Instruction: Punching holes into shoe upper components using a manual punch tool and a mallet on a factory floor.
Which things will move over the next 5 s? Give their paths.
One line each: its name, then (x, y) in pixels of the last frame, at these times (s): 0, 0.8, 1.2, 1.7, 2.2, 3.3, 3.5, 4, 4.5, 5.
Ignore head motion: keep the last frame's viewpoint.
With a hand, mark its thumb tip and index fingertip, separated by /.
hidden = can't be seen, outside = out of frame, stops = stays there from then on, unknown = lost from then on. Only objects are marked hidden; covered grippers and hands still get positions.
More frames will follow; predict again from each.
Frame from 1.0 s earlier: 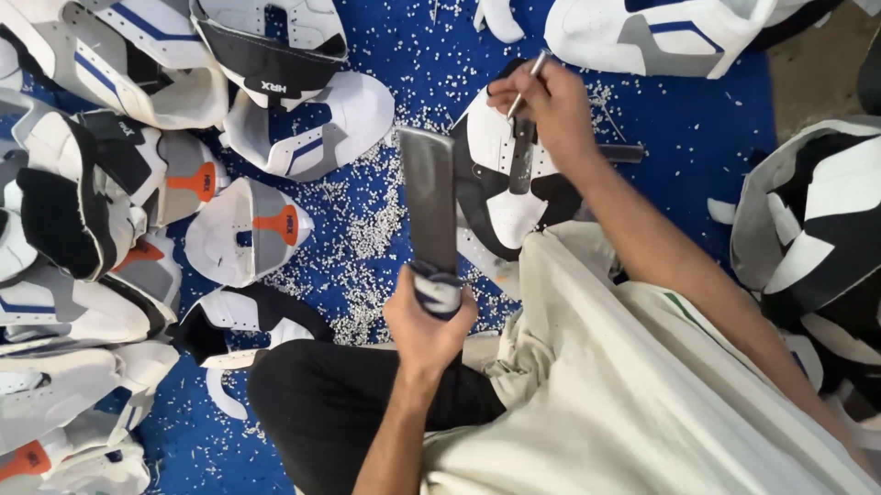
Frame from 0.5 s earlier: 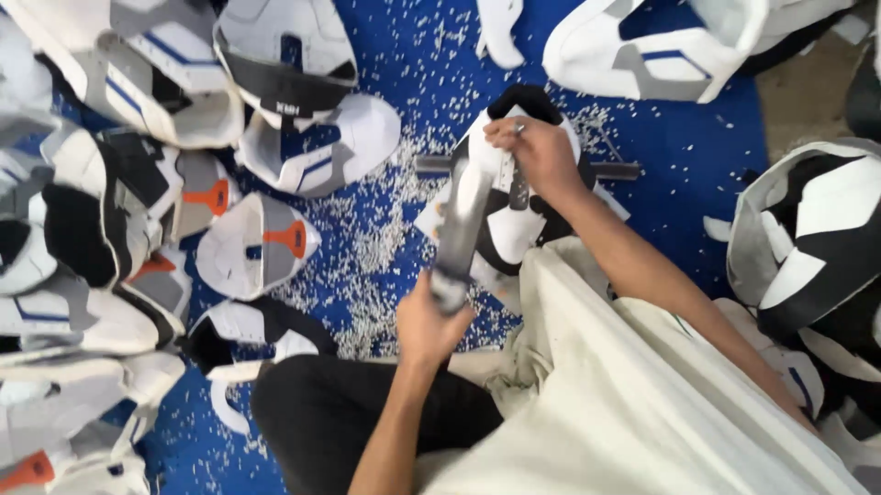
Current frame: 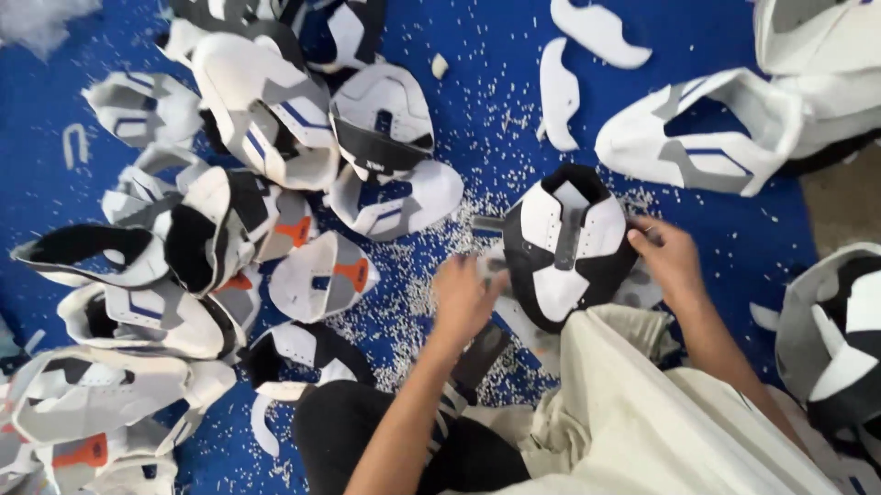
flat metal bar mallet with wrapped handle: (471, 371) (471, 371) (471, 371) (471, 371) hidden (470, 372) (493, 325) (519, 297) (504, 373) (502, 391)
thin metal hole punch: (647, 235) (714, 182) (615, 260) (620, 210) hidden (571, 243) (564, 249) (589, 233) (568, 256) (575, 239)
white and grey shoe upper with blue stripes: (702, 133) (680, 148) (546, 282) (575, 201) (564, 236) stops
left hand: (504, 276)/(479, 261) (481, 324)/(480, 321) (514, 293)/(476, 241) (534, 212)/(552, 179) (530, 309)/(554, 283) (468, 440)/(442, 389) (496, 411)/(458, 356) (529, 359)/(504, 340) (530, 361)/(511, 352) (529, 355)/(508, 344)
right hand: (635, 230)/(636, 218) (701, 192)/(716, 160) (597, 269)/(589, 259) (593, 218)/(594, 179) (595, 316)/(583, 275) (565, 256)/(560, 253) (563, 258)/(553, 257) (578, 237)/(573, 245) (566, 255)/(551, 246) (567, 243)/(565, 248)

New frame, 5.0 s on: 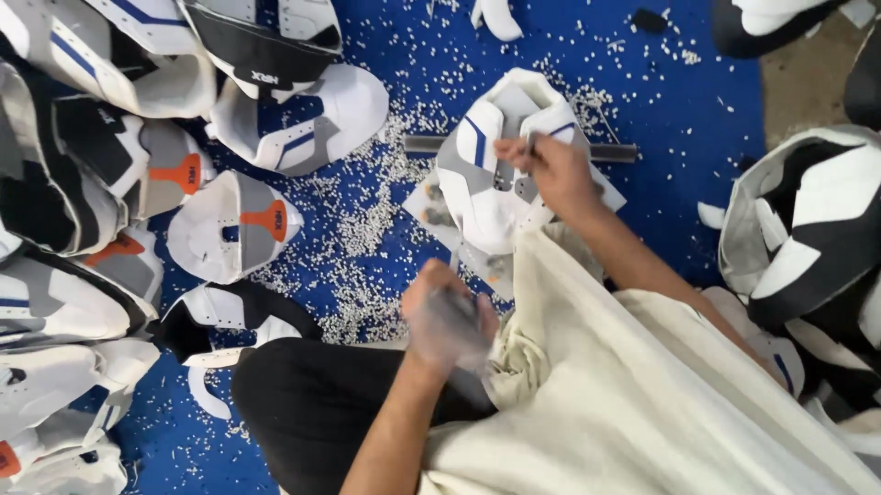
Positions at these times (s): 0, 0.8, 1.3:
flat metal bar mallet with wrapped handle: (454, 337) (480, 220) (455, 222)
thin metal hole punch: (529, 148) (546, 104) (560, 79)
right hand: (519, 154)/(517, 161) (545, 89)/(535, 99) (569, 63)/(556, 74)

